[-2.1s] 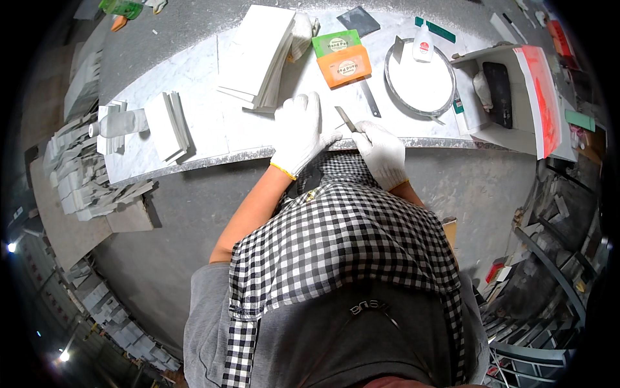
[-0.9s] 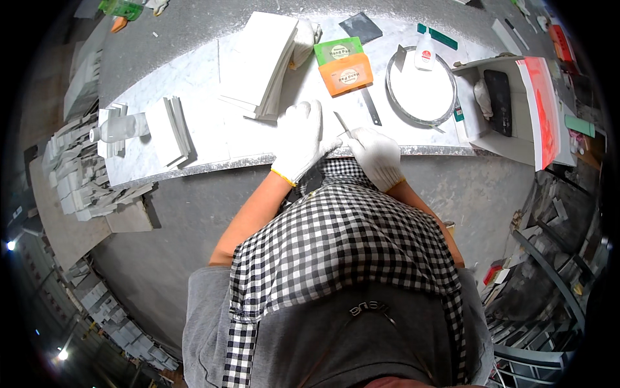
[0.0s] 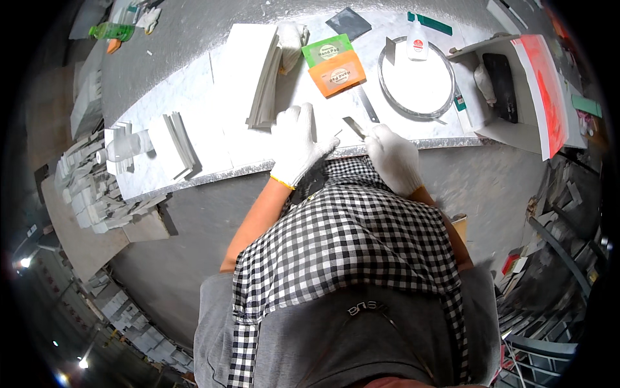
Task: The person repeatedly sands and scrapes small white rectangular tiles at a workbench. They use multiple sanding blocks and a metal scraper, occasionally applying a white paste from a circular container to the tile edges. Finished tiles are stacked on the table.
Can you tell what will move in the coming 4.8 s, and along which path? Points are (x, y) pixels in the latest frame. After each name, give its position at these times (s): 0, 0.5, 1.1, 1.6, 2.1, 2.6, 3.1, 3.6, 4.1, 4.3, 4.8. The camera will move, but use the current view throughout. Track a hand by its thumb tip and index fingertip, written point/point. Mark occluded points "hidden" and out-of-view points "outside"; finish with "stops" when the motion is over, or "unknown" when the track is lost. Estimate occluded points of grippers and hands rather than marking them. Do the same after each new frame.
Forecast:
white rectangular tile: (325, 120) (322, 122) (321, 123) (321, 123) (321, 124) (322, 123) (327, 151) (331, 154) stops
metal scraper blade: (355, 128) (331, 111) (336, 120) (347, 132) (340, 121) (348, 125) (338, 113) (335, 115) (333, 113) (333, 113) (344, 116)
left hand: (334, 143)/(308, 106) (336, 141)/(308, 107) (334, 144)/(308, 106) (333, 145)/(308, 107) (332, 145)/(306, 108) (335, 142)/(306, 106) (332, 130)/(301, 122) (333, 131)/(304, 126) (332, 130)/(312, 127) stops
right hand: (369, 138)/(371, 139) (342, 122)/(343, 119) (348, 129)/(346, 128) (361, 143)/(361, 141) (354, 130)/(357, 132) (359, 138)/(359, 134) (344, 129)/(347, 127) (340, 131)/(343, 129) (340, 128)/(344, 132) (339, 126)/(342, 128) (351, 130)/(356, 136)

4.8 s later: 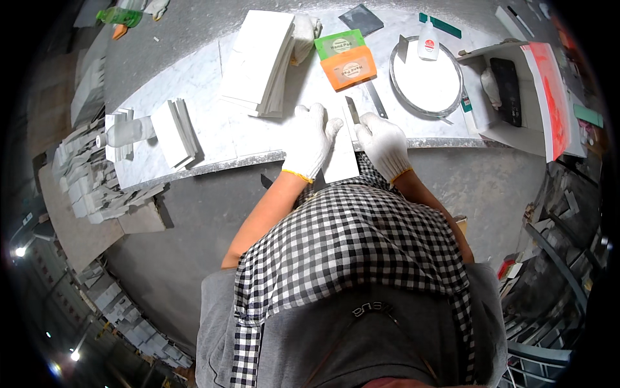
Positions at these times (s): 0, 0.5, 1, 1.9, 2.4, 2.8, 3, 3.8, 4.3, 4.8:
white rectangular tile: (339, 145) (339, 144) (339, 143) (329, 125) (329, 129) (347, 137) (350, 142) (361, 148) (356, 141) (363, 142)
metal scraper blade: (353, 111) (347, 109) (345, 104) (377, 127) (364, 109) (342, 103) (344, 108) (350, 109) (344, 102) (353, 111)
left hand: (342, 123)/(317, 118) (342, 121)/(318, 115) (343, 121)/(320, 116) (349, 138)/(308, 122) (348, 137)/(306, 103) (367, 159)/(332, 98) (371, 164)/(340, 97) (373, 158)/(367, 123) (373, 159)/(353, 104) (376, 156)/(360, 109)
right hand: (359, 125)/(364, 131) (353, 124)/(357, 126) (352, 118)/(354, 119) (394, 136)/(392, 131) (382, 122)/(376, 118) (364, 123)/(351, 115) (366, 129)/(351, 122) (374, 117)/(366, 119) (367, 113)/(361, 119) (373, 123)/(366, 125)

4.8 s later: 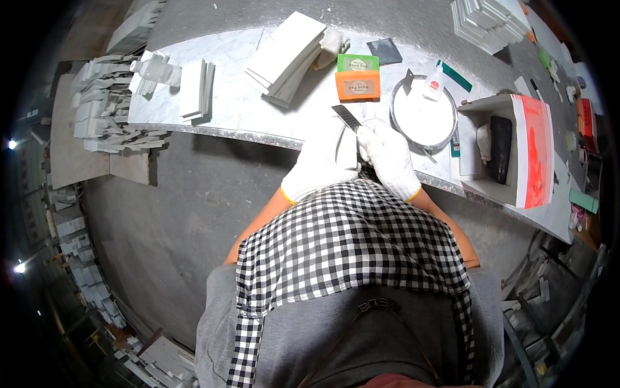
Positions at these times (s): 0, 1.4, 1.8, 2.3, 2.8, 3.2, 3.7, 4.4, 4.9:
white rectangular tile: (347, 147) (351, 133) (350, 140) (351, 131) (353, 127) (348, 124) (339, 121) (302, 88) (305, 40)
metal scraper blade: (347, 117) (350, 142) (358, 137) (349, 142) (351, 135) (376, 117) (358, 129) (417, 120) (418, 118)
orange sanding block: (357, 85) (357, 85) (357, 85) (357, 85) (357, 85) (357, 85) (357, 85) (357, 85) (343, 86)
left hand: (354, 163)/(353, 119) (365, 152)/(358, 137) (361, 157)/(355, 119) (363, 155)/(353, 118) (365, 149)/(354, 118) (362, 144)/(338, 108) (353, 136)/(324, 106) (309, 104)/(291, 56) (313, 68)/(302, 37)
right hand: (360, 132)/(355, 134) (366, 155)/(360, 160) (374, 149)/(367, 156) (367, 149)/(362, 157) (370, 141)/(364, 148) (382, 134)/(374, 133) (368, 150)/(358, 137) (427, 134)/(428, 128) (356, 85)/(356, 69)

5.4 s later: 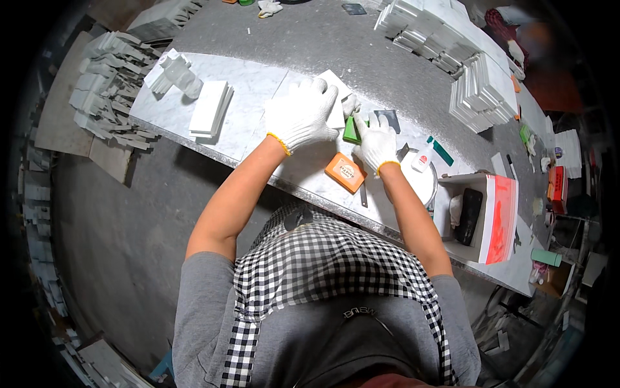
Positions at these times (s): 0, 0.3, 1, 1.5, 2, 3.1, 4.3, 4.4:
white rectangular tile: (330, 100) (330, 99) (336, 99) (336, 101) (338, 101) (337, 101) (333, 115) (332, 115)
green sanding block: (354, 130) (360, 122) (354, 122) (356, 124) (358, 131) (351, 131) (358, 106) (359, 105)
left hand: (331, 124)/(329, 95) (332, 124)/(331, 96) (331, 127)/(332, 99) (331, 128)/(334, 100) (331, 126)/(334, 99) (331, 126)/(333, 101) (345, 79)/(337, 79) (345, 78)/(336, 79)
right hand: (359, 141)/(359, 115) (354, 132)/(366, 108) (353, 120)/(355, 109) (354, 123)/(357, 110) (354, 126)/(360, 113) (353, 126)/(350, 119) (361, 103)/(366, 93) (363, 98)/(366, 91)

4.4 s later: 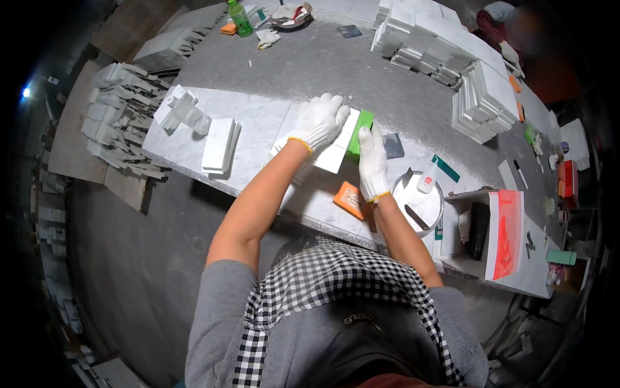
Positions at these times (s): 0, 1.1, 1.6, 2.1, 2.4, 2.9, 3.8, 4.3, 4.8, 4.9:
white rectangular tile: (335, 145) (338, 148) (338, 148) (337, 148) (339, 145) (333, 149) (336, 147) (337, 148) (343, 119) (342, 119)
green sanding block: (359, 133) (362, 133) (359, 140) (361, 130) (359, 141) (360, 134) (364, 123) (367, 120) (374, 137) (377, 139)
left hand: (344, 108)/(336, 108) (346, 108)/(338, 108) (346, 108)/(338, 109) (345, 108)/(337, 109) (346, 108)/(337, 109) (346, 107)/(338, 108) (346, 107)/(338, 108) (347, 107)/(339, 108) (359, 126)/(326, 106) (354, 129)/(328, 107)
right hand: (362, 126)/(366, 117) (362, 127)/(369, 117) (360, 132)/(369, 119) (360, 129)/(370, 119) (358, 136)/(368, 122) (360, 132)/(367, 122) (362, 123)/(373, 113) (365, 117)/(375, 111) (376, 136)/(381, 127) (381, 136)/(383, 128)

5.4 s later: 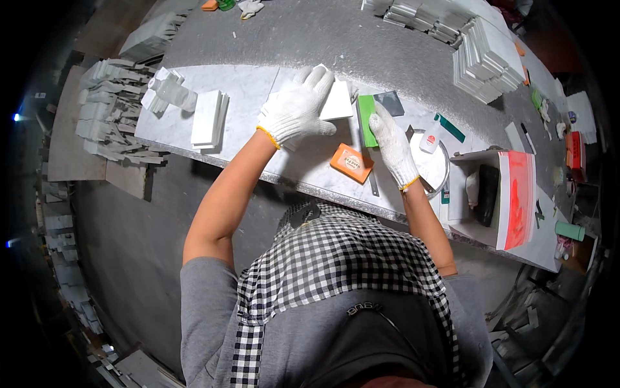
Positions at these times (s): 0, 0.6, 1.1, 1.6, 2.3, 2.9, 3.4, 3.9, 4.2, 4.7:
white rectangular tile: (334, 101) (336, 102) (337, 99) (345, 141) (370, 156) (385, 165) (393, 166) (396, 162) stops
metal scraper blade: (425, 183) (425, 183) (425, 183) (420, 178) (412, 172) (411, 177) (422, 179) (423, 178) stops
green sanding block: (367, 120) (363, 115) (360, 105) (364, 114) stops
left hand: (328, 123)/(332, 76) (330, 119)/(331, 79) (326, 116)/(328, 80) (357, 175)/(334, 108) (382, 172)/(374, 140) (399, 177)/(391, 152) (409, 184)/(397, 149) (410, 180)/(399, 149) stops
right hand: (370, 116)/(375, 102) (359, 110)/(370, 92) (356, 109)/(374, 93) (404, 162)/(412, 149) (424, 182)/(425, 179) (422, 183)/(419, 181) (432, 188)/(427, 184) (433, 190)/(429, 184) (434, 189)/(431, 182) (437, 189)/(437, 181)

